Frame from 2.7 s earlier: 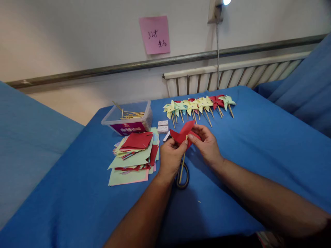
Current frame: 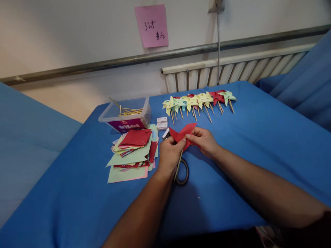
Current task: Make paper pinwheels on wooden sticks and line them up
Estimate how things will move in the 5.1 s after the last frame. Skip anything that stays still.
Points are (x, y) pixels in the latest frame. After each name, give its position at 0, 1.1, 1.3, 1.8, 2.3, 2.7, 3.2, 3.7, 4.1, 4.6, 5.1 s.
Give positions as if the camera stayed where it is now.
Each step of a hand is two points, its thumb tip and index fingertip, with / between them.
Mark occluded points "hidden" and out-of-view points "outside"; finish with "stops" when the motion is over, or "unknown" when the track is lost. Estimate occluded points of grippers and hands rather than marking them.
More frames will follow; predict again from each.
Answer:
red paper pinwheel on a wooden stick: (184, 137) (173, 132) (174, 129) (175, 131) (175, 131) (174, 132) (174, 133) (174, 133) (174, 133) (177, 138) (180, 138)
left hand: (188, 138)/(186, 137) (176, 133)/(172, 140) (177, 134)/(175, 138) (167, 131)/(170, 129) (171, 132)/(169, 130) (172, 132)/(170, 130) (174, 133)/(170, 131) (175, 133)/(170, 133) (174, 132)/(171, 132) (178, 136)/(176, 133) (180, 137)/(179, 133)
right hand: (186, 136)/(188, 138) (173, 152)/(179, 152) (175, 148)/(180, 150) (177, 145)/(181, 148) (178, 147)/(177, 150) (177, 149)/(178, 152) (176, 150)/(178, 154) (175, 151)/(178, 155) (175, 152)/(178, 155) (181, 139)/(182, 136) (183, 138)/(184, 138)

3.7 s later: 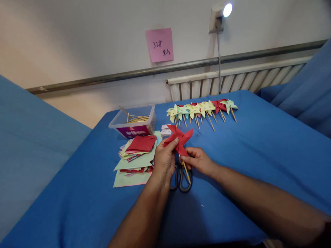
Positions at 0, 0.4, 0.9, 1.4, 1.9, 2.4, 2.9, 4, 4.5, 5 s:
red paper pinwheel on a wooden stick: (179, 139) (179, 139) (182, 144) (184, 144) (186, 146) (186, 147) (186, 147) (188, 145) (191, 141) (190, 141)
left hand: (180, 139)/(175, 139) (179, 138)/(176, 138) (183, 142)/(181, 139) (185, 143)/(184, 139) (189, 145)/(188, 142) (189, 145)/(188, 142) (189, 145)/(188, 141) (182, 139)/(183, 144) (193, 146)/(188, 143) (188, 141)/(188, 142)
right hand: (180, 157)/(182, 161) (180, 158)/(182, 161) (186, 146)/(187, 142) (187, 144)/(189, 144) (192, 139)/(192, 142) (191, 139)/(190, 143) (193, 136)/(191, 141) (187, 144)/(191, 146) (193, 137)/(195, 140) (192, 139)/(193, 140)

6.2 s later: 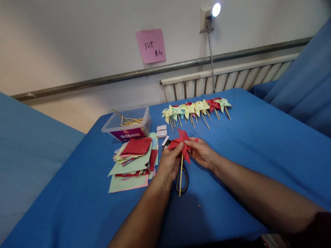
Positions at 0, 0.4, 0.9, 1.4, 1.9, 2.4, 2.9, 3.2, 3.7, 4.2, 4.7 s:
red paper pinwheel on a wooden stick: (184, 144) (184, 142) (184, 142) (185, 141) (189, 136) (190, 134) (181, 131) (169, 127) (170, 123) (207, 103) (185, 109)
left hand: (184, 143)/(185, 141) (183, 143)/(186, 143) (182, 142)/(186, 140) (182, 141)/(187, 142) (184, 143)/(186, 145) (192, 151)/(189, 150) (186, 146)/(183, 146) (177, 141)/(174, 142) (175, 141)/(173, 139) (180, 145)/(178, 142) (182, 146)/(180, 144)
right hand: (184, 142)/(186, 144) (187, 140)/(189, 143) (186, 141)/(186, 142) (187, 140)/(188, 141) (191, 134)/(194, 137) (192, 132)/(195, 136) (199, 127)/(190, 136) (180, 149)/(182, 150) (175, 150)/(181, 151) (204, 122)/(205, 128) (188, 125)/(189, 129)

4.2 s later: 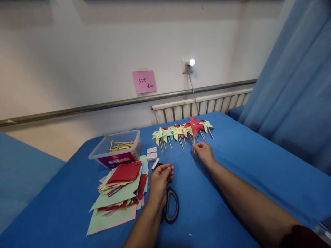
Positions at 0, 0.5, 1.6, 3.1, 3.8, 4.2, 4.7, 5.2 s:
red paper pinwheel on a wooden stick: (194, 127) (176, 132) (173, 133) (165, 134) stops
red paper square: (125, 173) (125, 173) (125, 173) (125, 173) (125, 173) (125, 173) (133, 170) (134, 169)
left hand: (172, 168)/(170, 165) (174, 169)/(173, 167) (180, 172)/(179, 171) (181, 175)/(182, 173) (181, 175)/(182, 173) (177, 174)/(179, 174) (139, 168)/(135, 165) (138, 170)/(134, 172)
right hand: (193, 144)/(195, 149) (180, 147)/(181, 151) (178, 147)/(179, 150) (170, 147)/(172, 150) (174, 145)/(175, 151) (177, 165)/(179, 173) (170, 168)/(172, 176) (169, 172)/(171, 179)

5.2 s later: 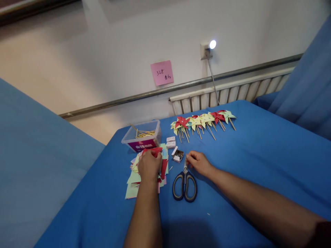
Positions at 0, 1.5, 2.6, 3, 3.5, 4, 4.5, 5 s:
red paper square: (155, 152) (154, 153) (184, 153) (185, 150) (182, 148) (178, 147) (180, 148) (182, 148)
left hand: (159, 153)/(155, 154) (148, 152)/(149, 154) (177, 148)/(175, 150) (178, 148)/(177, 151) (182, 149)/(182, 149) (178, 149)/(178, 146) (182, 150)/(181, 149) (185, 152)/(184, 150)
right hand: (186, 156)/(188, 163) (185, 160)/(187, 165) (187, 152)/(188, 154) (187, 151)/(188, 152) (190, 148)/(190, 159) (191, 157)/(186, 146) (187, 155)/(187, 156) (187, 155)/(188, 158)

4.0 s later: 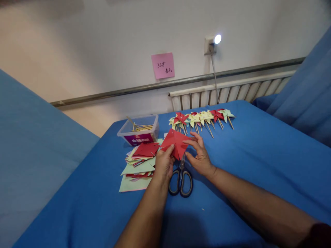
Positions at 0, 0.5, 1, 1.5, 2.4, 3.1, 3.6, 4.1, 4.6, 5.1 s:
red paper square: (176, 143) (177, 144) (180, 144) (180, 145) (182, 147) (186, 150) (187, 148) (186, 148) (178, 146) (180, 146)
left hand: (176, 144)/(175, 142) (180, 145)/(179, 145) (183, 148)/(181, 146) (185, 150)/(182, 147) (184, 150)/(181, 148) (187, 152)/(182, 146) (186, 149)/(185, 149) (188, 150)/(185, 152) (177, 147)/(175, 146) (180, 148)/(178, 146)
right hand: (188, 153)/(183, 142) (184, 151)/(184, 152) (184, 151)/(185, 154) (184, 152)/(187, 156) (187, 147)/(190, 146) (186, 149)/(189, 144) (189, 145)/(192, 142) (188, 147)/(191, 144) (190, 150)/(192, 135) (187, 154)/(183, 150)

